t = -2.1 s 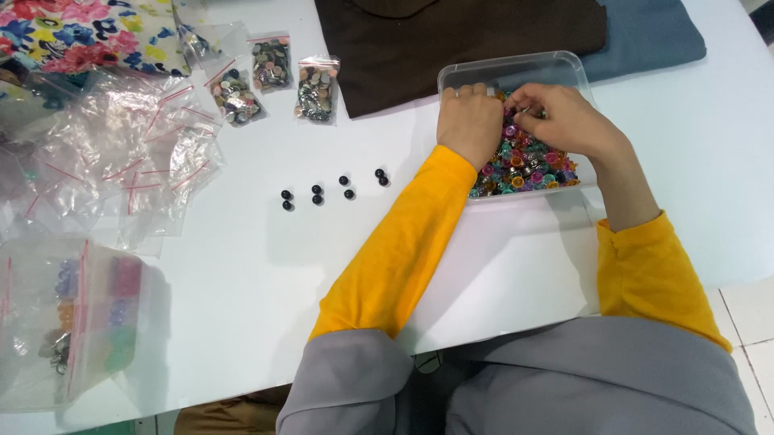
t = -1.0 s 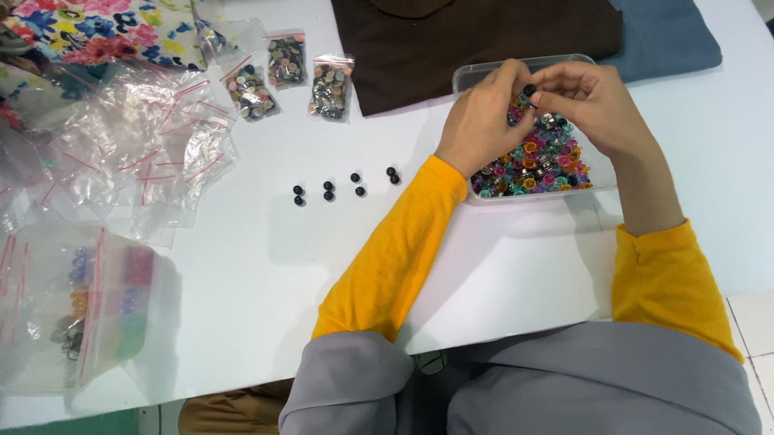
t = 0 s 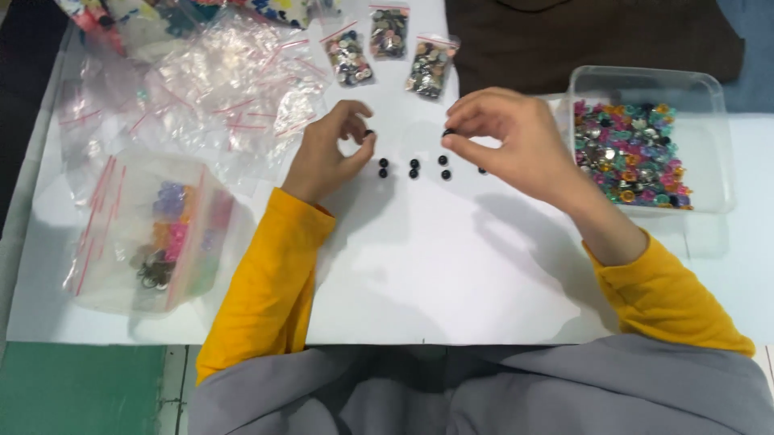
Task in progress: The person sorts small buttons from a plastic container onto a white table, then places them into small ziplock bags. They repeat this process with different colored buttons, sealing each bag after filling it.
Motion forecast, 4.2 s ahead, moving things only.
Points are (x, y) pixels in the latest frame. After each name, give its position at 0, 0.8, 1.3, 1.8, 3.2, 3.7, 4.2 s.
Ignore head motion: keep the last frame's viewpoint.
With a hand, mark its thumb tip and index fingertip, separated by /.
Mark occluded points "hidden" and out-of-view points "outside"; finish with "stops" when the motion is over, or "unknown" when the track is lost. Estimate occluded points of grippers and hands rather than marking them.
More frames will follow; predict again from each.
small clear ziplock bag: hidden hidden (291, 136) (295, 141) (325, 158) (327, 150) (329, 150)
round black button: (368, 133) hidden hidden hidden (333, 163) stops
round black button: (450, 132) hidden hidden hidden (341, 169) (341, 169) hidden
left hand: (374, 140)/(371, 114) (358, 171)/(351, 163) (311, 135)/(305, 127) (295, 132)/(292, 134) (360, 172)/(328, 114) (359, 167)/(327, 104) (359, 163)/(334, 110)
right hand: (446, 143)/(449, 122) (355, 160)/(352, 151) (317, 133)/(308, 117) (310, 129)/(304, 125) (342, 141)/(325, 130) (341, 143)/(331, 135) (347, 137)/(337, 130)

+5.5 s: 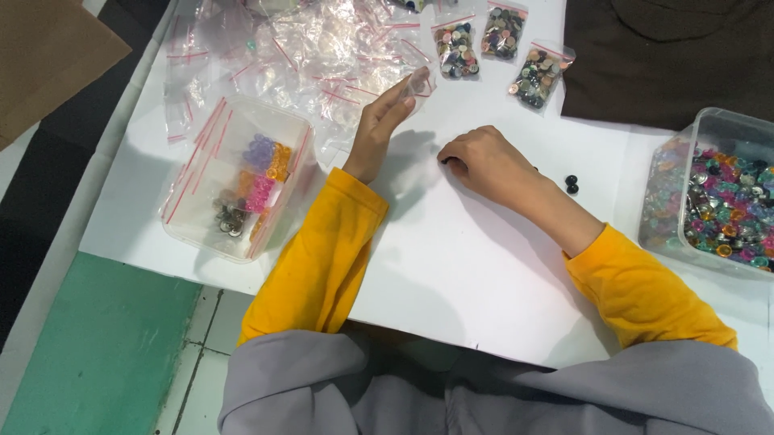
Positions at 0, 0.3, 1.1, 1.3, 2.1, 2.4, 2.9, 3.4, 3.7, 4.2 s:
small clear ziplock bag: (411, 97) (415, 112) (436, 154) (441, 160) (430, 140) (409, 119) (414, 129) (439, 162) (438, 155) (432, 151)
round black button: (445, 158) (471, 90) (432, 184) (442, 193) (423, 175) (409, 155) (411, 164) (420, 189) hidden hidden
round black button: hidden (475, 92) (442, 184) (452, 194) (432, 175) (419, 153) (420, 163) (428, 189) hidden hidden
pair of black buttons: (468, 167) (468, 167) (468, 167) (468, 167) (468, 167) (468, 167) (475, 135) (459, 127) (423, 185) hidden
left hand: (413, 99)/(423, 69) (413, 104)/(440, 79) (425, 134)/(467, 120) (430, 129)/(472, 126) (418, 100)/(460, 104) (385, 79)/(423, 79) (387, 85)/(435, 90) (436, 120)/(475, 140) (425, 108)/(472, 126) (413, 104)/(458, 116)
right hand: (457, 161)/(442, 161) (474, 101)/(470, 87) (450, 136)/(456, 142) (442, 138)/(446, 145) (449, 114)/(445, 94) (479, 169)/(466, 146) (481, 145)/(468, 130) (472, 136)/(455, 116) (492, 117)/(480, 103) (499, 182)/(485, 170)

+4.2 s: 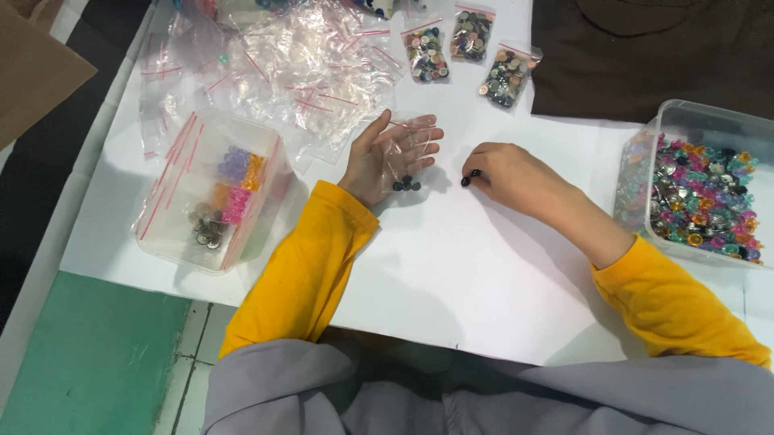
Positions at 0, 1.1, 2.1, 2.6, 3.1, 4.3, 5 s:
small clear ziplock bag: (408, 155) (458, 167) (458, 157) (458, 159) (458, 158) (505, 129) (507, 132)
pair of black buttons: (469, 178) (493, 138) hidden hidden hidden hidden hidden
pair of black buttons: (504, 181) (504, 181) (509, 103) hidden hidden hidden hidden
pair of black buttons: (544, 182) (544, 182) (544, 182) (544, 182) (521, 133) hidden hidden
left hand: (385, 109)/(432, 119) (460, 129)/(490, 145) (449, 119)/(486, 126) (450, 120)/(489, 128) (447, 119)/(489, 126) (478, 142)/(479, 118) (483, 160)/(486, 142)
right hand: (474, 182)/(461, 171) (483, 145)/(472, 132) (510, 114)/(507, 93) (522, 131)/(521, 110) (519, 141)/(517, 133) (496, 145)/(495, 138) (492, 156)/(493, 141)

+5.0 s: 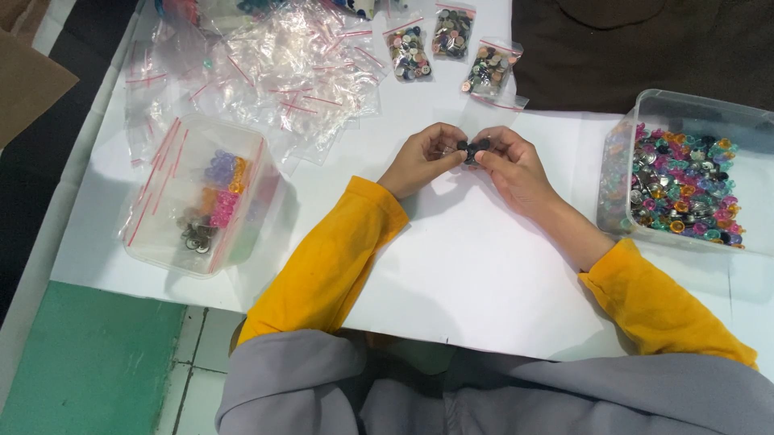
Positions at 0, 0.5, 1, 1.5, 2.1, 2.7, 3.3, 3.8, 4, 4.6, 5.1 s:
small clear ziplock bag: (487, 128) (473, 137) (481, 135) (484, 138) (483, 136) (486, 134) (479, 132) (476, 133) stops
right hand: (473, 153)/(474, 138) (465, 160)/(466, 143) (468, 158)/(473, 141) (475, 161)/(470, 145) (467, 152)/(469, 152) (469, 155)/(471, 145) (487, 154)/(483, 133) (484, 152)/(485, 140) (487, 146)/(487, 137) (483, 142)/(480, 140) (471, 155)/(474, 148)

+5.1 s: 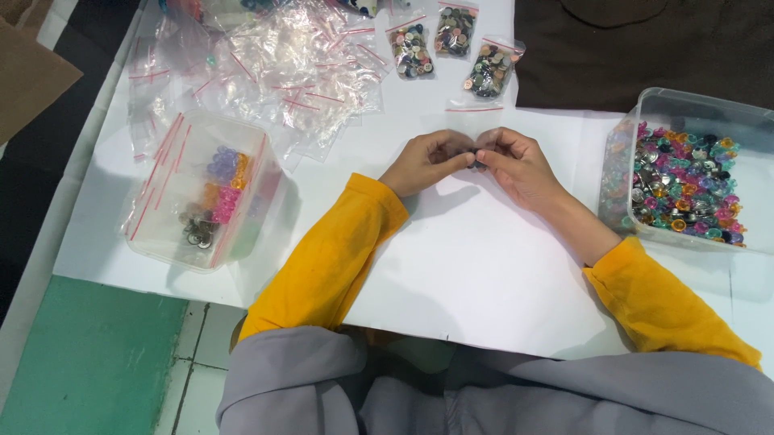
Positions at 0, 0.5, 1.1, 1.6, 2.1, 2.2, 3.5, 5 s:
left hand: (475, 160)/(476, 144) (464, 145)/(463, 145) (467, 159)/(471, 136) (467, 157)/(470, 143) (469, 167)/(471, 138) (463, 165)/(466, 138) (461, 163)/(462, 150) (461, 139)/(463, 145)
right hand: (472, 154)/(475, 147) (463, 170)/(466, 145) (468, 165)/(467, 151) (470, 158)/(465, 149) (471, 157)/(465, 146) (476, 154)/(469, 146) (470, 157)/(465, 153) (476, 146)/(471, 144)

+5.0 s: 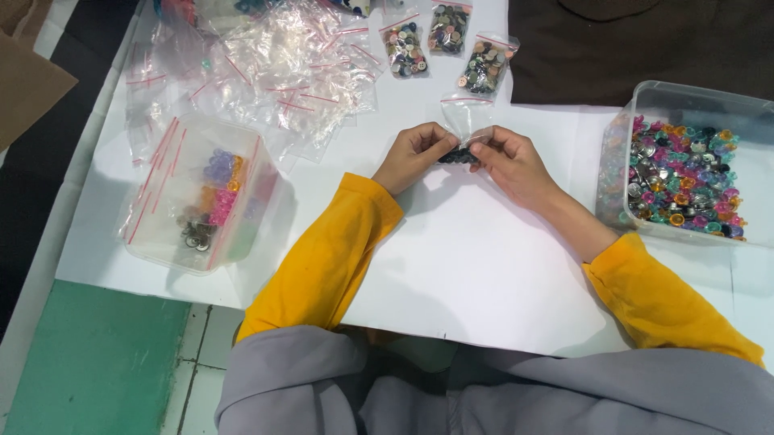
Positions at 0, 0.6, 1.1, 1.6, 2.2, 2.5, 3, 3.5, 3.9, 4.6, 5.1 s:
small clear ziplock bag: (464, 132) (467, 131) (458, 143) (458, 168) (452, 179) (449, 185) (454, 187) (456, 186) (457, 185) (451, 167) (476, 144)
left hand: (456, 138)/(459, 144) (462, 143)/(462, 135) (454, 161)/(455, 153) (446, 188)/(450, 180) (447, 151)/(447, 155) (442, 157)/(438, 164) (447, 161)/(442, 168) (451, 160)/(446, 167) (451, 162)/(447, 167) (446, 139)/(444, 152) (459, 170)/(454, 149)
right hand: (472, 145)/(466, 143) (472, 146)/(468, 146) (460, 167)/(461, 156) (469, 149)/(464, 145) (469, 149)/(459, 151) (468, 153)/(461, 159) (470, 153)/(463, 160) (471, 152)/(464, 161) (470, 157)/(463, 161) (469, 155)/(460, 165) (471, 161)/(468, 158)

